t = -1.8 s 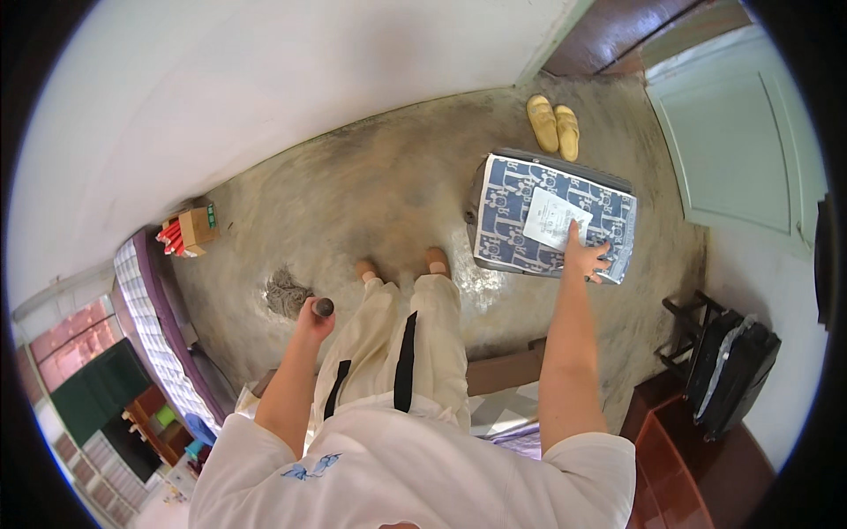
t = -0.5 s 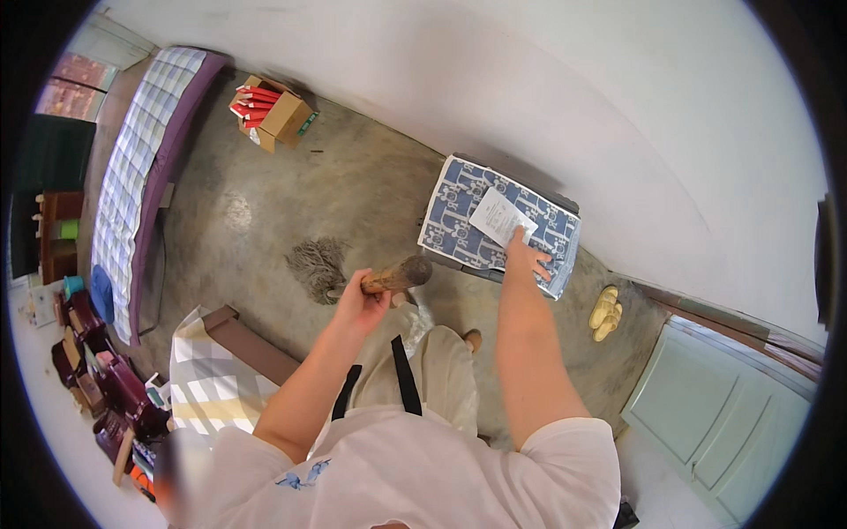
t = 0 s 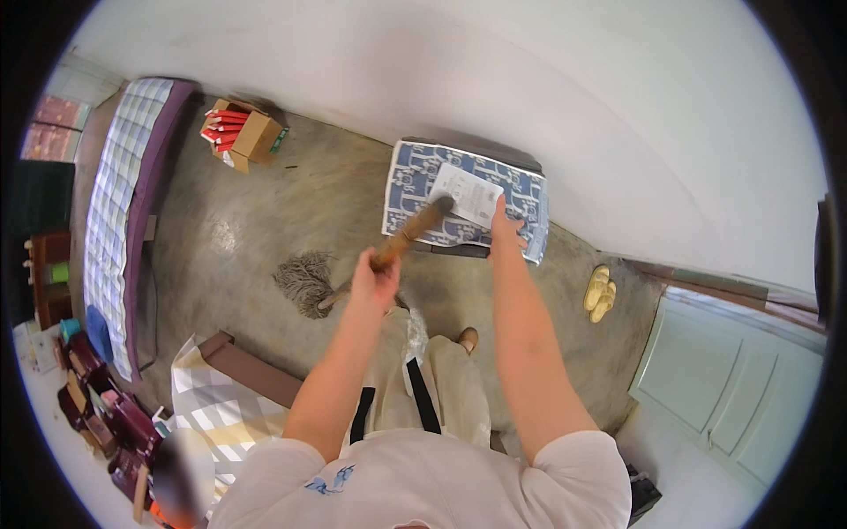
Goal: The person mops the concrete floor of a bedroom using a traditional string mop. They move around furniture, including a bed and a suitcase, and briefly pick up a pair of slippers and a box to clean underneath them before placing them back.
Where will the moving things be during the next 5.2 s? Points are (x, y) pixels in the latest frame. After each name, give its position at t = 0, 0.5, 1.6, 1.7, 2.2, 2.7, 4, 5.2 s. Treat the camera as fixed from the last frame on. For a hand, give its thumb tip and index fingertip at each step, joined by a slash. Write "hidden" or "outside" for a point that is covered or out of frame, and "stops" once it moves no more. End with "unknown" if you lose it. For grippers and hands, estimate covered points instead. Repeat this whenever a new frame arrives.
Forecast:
string mop with wooden handle: (360, 274) (381, 226) (368, 202) (368, 199) (387, 209) (391, 214) (392, 250) (365, 264)
dark gray wheeled suitcase: (464, 208) (452, 203) (445, 195) (449, 193) stops
blue patterned mat with white paper label: (467, 198) (463, 198) (458, 196) (460, 195) (460, 182) stops
left hand: (369, 247)/(378, 249) (378, 202)/(391, 210) (359, 181)/(373, 181) (359, 178)/(372, 178) (378, 187)/(392, 188) (380, 194)/(400, 196) (404, 250)/(387, 246) (374, 267)/(363, 267)
right hand: (500, 195)/(526, 226) (516, 207)/(508, 223) (456, 240)/(490, 235) (454, 256)/(488, 233) (460, 247)/(484, 218) (455, 257)/(483, 223) (473, 295)/(490, 267) (425, 214)/(427, 202)

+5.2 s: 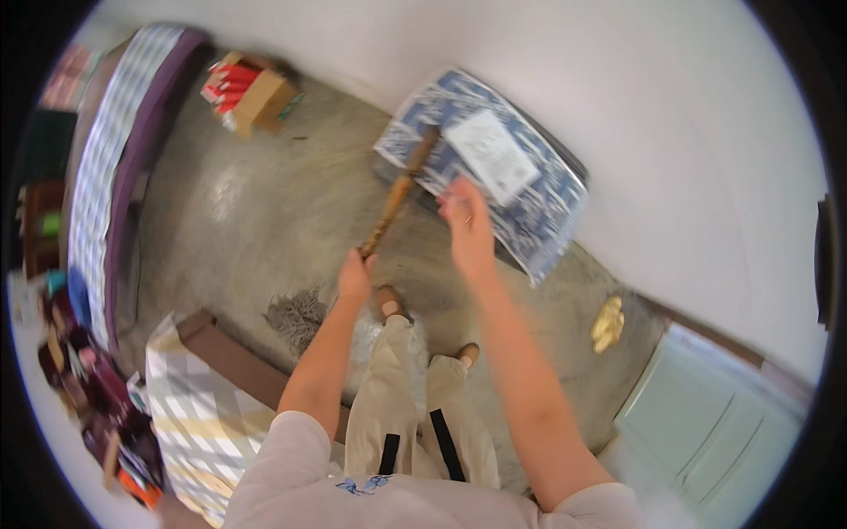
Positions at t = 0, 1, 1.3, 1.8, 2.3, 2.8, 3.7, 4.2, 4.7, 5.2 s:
string mop with wooden handle: (363, 254) (312, 265) stops
yellow slipper: (603, 319) (603, 319) (603, 319) (593, 309) (561, 272) (562, 253) stops
yellow slipper: (611, 332) (611, 332) (611, 332) (604, 319) (584, 284) (581, 272) stops
left hand: (373, 258)/(359, 257) (565, 357)/(569, 349) (599, 332)/(607, 319) (586, 312)/(602, 300) (559, 274)/(572, 258) (640, 362)/(643, 367) outside outside outside outside
right hand: (452, 201)/(455, 187) (595, 404)/(597, 401) (593, 372)/(595, 369) (601, 318)/(595, 318) (573, 278)/(571, 277) (631, 406)/(625, 406) outside outside outside outside

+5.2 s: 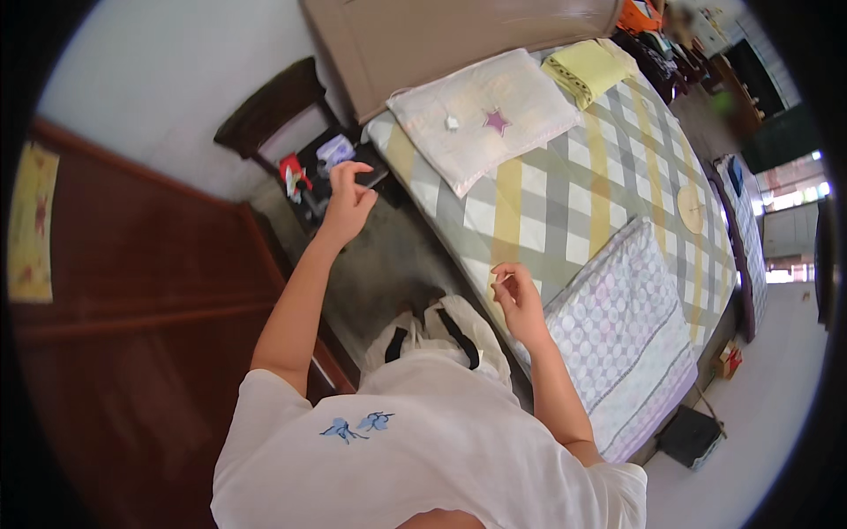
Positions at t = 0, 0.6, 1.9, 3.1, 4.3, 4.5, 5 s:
left hand: (369, 190)/(368, 170) (400, 4)/outside (515, 282)/(566, 267) (640, 512)/(648, 509) (708, 461)/(716, 455) (716, 445)/(723, 436) (736, 418)/(739, 410)
right hand: (498, 286)/(494, 281) (516, 173)/(542, 147) (532, 330)/(580, 371) outside (712, 481)/(716, 473) (726, 464)/(732, 455) (738, 430)/(735, 430)

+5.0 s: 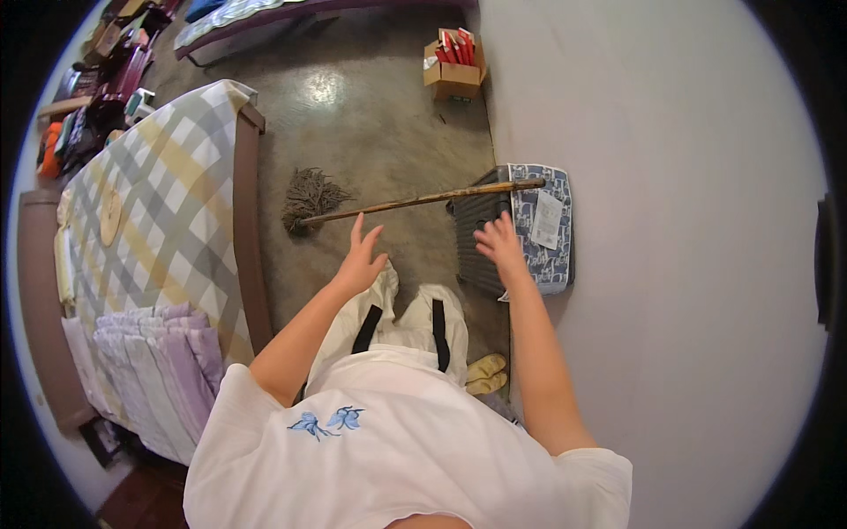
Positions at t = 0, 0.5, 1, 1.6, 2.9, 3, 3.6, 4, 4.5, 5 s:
string mop with wooden handle: (404, 202) (396, 209) (367, 188) (338, 309) (328, 73) (329, 72) (344, 214) (389, 242) (351, 123) (313, 62)
left hand: (384, 255)/(383, 226) (402, 226)/(393, 213) (360, 161)/(370, 162) (314, 310)/(318, 301) (323, 41)/(330, 40) (322, 42)/(329, 41) (322, 193)/(327, 185) (367, 230)/(371, 222) (327, 93)/(330, 88) (297, 26)/(304, 22)
right hand: (490, 224)/(506, 214) (533, 168)/(525, 172) (475, 81)/(469, 88) (293, 199)/(296, 208) outside outside (307, 75)/(316, 78) (309, 130)/(318, 130) (296, 7)/(304, 10) outside

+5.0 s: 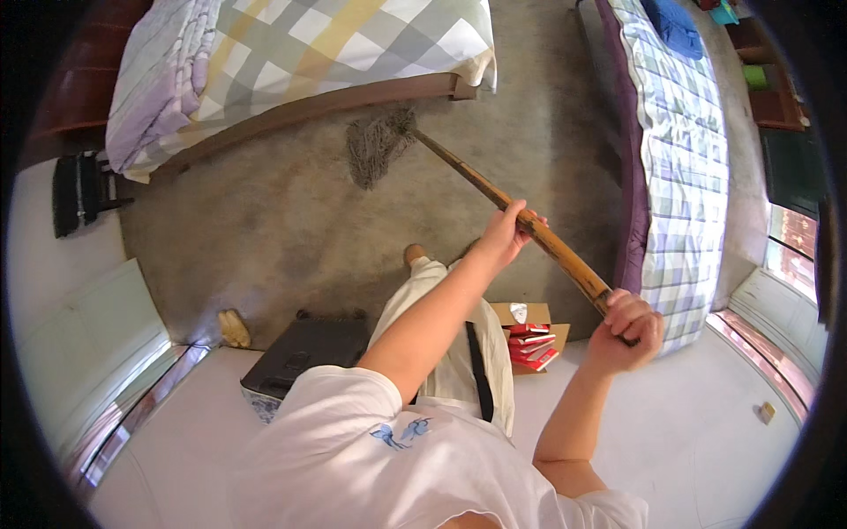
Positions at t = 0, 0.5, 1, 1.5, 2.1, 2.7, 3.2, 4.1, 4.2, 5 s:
string mop with wooden handle: (496, 196) (422, 192) (444, 217) (631, 68) outside outside outside outside outside outside
left hand: (519, 199)/(527, 211) (450, 176)/(459, 182) (442, 209)/(451, 209) (604, 78)/(613, 80) outside outside outside outside outside outside
right hand: (656, 315)/(639, 335) (611, 168)/(599, 200) (550, 142)/(548, 161) (715, 20)/(720, 36) outside outside outside outside outside outside

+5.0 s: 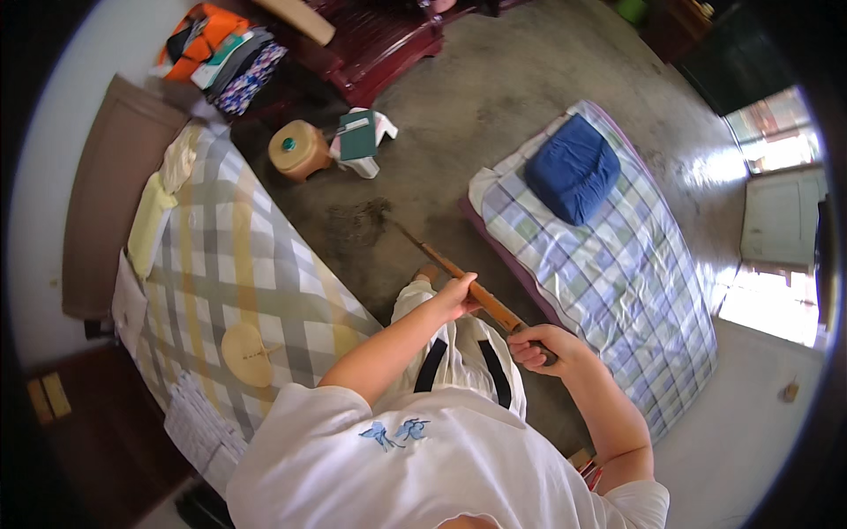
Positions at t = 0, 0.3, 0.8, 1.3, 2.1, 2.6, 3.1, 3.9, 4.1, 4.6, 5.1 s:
string mop with wooden handle: (443, 262) (477, 226) (460, 182) (512, 327) (572, 478) (584, 452) (550, 446) (580, 445) (569, 452) (588, 465) (570, 464)
left hand: (472, 273)/(476, 282) (489, 243)/(490, 252) (458, 203)/(452, 202) (500, 321)/(496, 320) (549, 467)/(544, 466) (566, 437)/(569, 430) (510, 447)/(520, 435) (562, 428)/(570, 419) (545, 437)/(554, 426) (566, 451)/(575, 442) (546, 477)/(554, 464)
right hand: (514, 337)/(526, 339) (488, 316)/(498, 321) (447, 254)/(444, 256) (544, 421)/(543, 412) outside (547, 469)/(548, 463) (488, 463)/(482, 466) (557, 443)/(557, 440) (538, 460)/(538, 456) (554, 489)/(553, 485) (541, 480)/(536, 480)

